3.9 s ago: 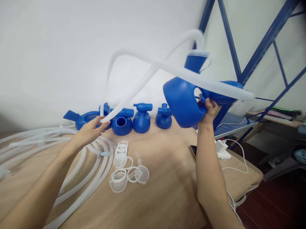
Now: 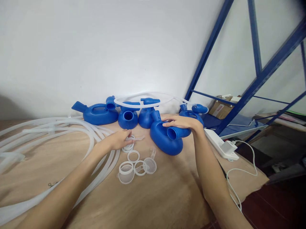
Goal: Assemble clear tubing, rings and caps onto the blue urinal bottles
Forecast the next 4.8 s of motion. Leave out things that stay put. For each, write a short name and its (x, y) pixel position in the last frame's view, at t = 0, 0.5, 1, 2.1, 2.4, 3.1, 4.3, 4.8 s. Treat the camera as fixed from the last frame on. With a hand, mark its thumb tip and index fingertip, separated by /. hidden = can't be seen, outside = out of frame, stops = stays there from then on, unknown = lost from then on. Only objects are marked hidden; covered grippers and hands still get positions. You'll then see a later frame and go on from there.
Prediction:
blue funnel attachment: hidden (182, 138) (184, 134) (183, 135) (183, 136) (180, 131) (159, 122) (156, 121)
white plastic ring: hidden (133, 136) (131, 136) (139, 132) hidden hidden (138, 126) (138, 126)
left hand: (136, 140)/(131, 139) (136, 147)/(132, 142) (131, 137)/(128, 136) (145, 139)/(146, 126) (149, 134)/(152, 132) (147, 133)/(144, 123) (126, 159)/(137, 152) (127, 151)/(135, 142)

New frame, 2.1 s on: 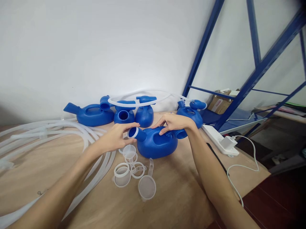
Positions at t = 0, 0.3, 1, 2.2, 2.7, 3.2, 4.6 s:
blue funnel attachment: (180, 133) (180, 134) (177, 129) (154, 120) (152, 119) (155, 116) (154, 126)
white plastic ring: (133, 132) hidden hidden (132, 126) (132, 126) (132, 126) hidden
white plastic ring: hidden hidden hidden hidden (129, 136) (125, 137) (145, 125)
left hand: (140, 140)/(141, 125) (144, 134)/(147, 132) (143, 133)/(140, 122) (122, 161)/(134, 152) (123, 152)/(131, 143) (126, 139)/(129, 137) (148, 138)/(149, 118)
right hand: (158, 136)/(151, 130) (157, 137)/(150, 131) (166, 127)/(164, 112) (157, 137)/(146, 108) (153, 128)/(146, 109) (154, 125)/(153, 107) (149, 138)/(155, 129)

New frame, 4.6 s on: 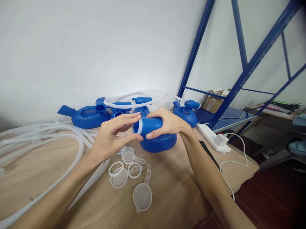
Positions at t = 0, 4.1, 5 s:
blue funnel attachment: (150, 126) (123, 125) (121, 120)
white plastic ring: (140, 126) (96, 116) hidden
translucent cap with strap: (128, 155) (93, 115) (96, 113)
left hand: (143, 138)/(143, 119) (91, 86)/(114, 103) (110, 104)/(107, 95)
right hand: (145, 138)/(150, 130) (133, 119)/(115, 114) unknown

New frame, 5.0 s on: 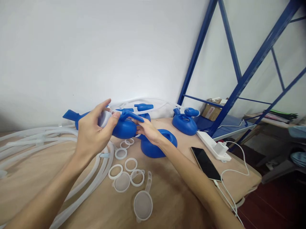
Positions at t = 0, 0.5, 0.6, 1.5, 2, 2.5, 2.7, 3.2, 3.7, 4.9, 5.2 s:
blue funnel attachment: (125, 126) (127, 129) (130, 129) (130, 136) (134, 143) (133, 144) (135, 144) (139, 136) (171, 125) hidden hidden
translucent cap with strap: (104, 119) (110, 123) (112, 125) (111, 136) (113, 140) (116, 146) (116, 146) (121, 134) hidden hidden hidden
white plastic ring: (116, 172) (116, 172) (116, 172) (116, 172) (116, 172) (116, 172) (116, 172) (116, 172) (118, 170) (123, 167) (123, 167)
left hand: (117, 111)/(113, 102) (117, 115)/(118, 108) (119, 119)/(121, 107) (123, 125)/(127, 129) (131, 135)/(138, 136) (127, 136)/(132, 140) (127, 135)/(131, 137) (134, 133)/(139, 118) (116, 185)/(121, 169) (122, 160)/(127, 155) (125, 158)/(130, 149)

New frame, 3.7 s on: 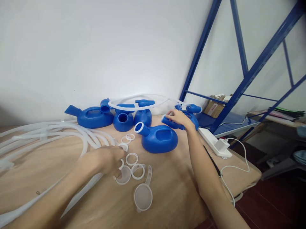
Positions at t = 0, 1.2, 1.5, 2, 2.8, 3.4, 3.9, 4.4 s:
small translucent cap with strap: (123, 147) hidden hidden (125, 149) (126, 148) (126, 148) (126, 152) (129, 147)
left hand: (117, 179)/(122, 163) (123, 155)/(128, 150) (126, 153)/(131, 145) (128, 152)/(129, 143) (123, 154)/(128, 146) (121, 157)/(126, 148) (127, 161)/(126, 154) (126, 153)/(127, 149)
right hand: (166, 116)/(167, 117) (163, 126)/(161, 120) (162, 125)/(160, 119) stops

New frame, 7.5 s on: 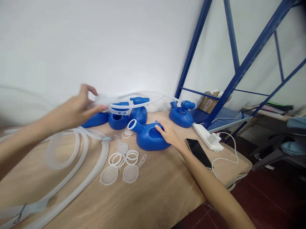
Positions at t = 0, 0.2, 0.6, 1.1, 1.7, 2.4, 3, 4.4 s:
clear corrugated tube with end cap: (62, 143) (64, 133) (101, 118) (101, 122) (93, 131) (71, 129) (74, 133) (62, 114)
left hand: (106, 106)/(94, 94) (125, 117)/(120, 112) (134, 118)/(123, 124) (134, 126)/(135, 116) (133, 122)/(133, 122) (139, 127)/(132, 121) (141, 125)/(133, 122) (143, 126)/(143, 126)

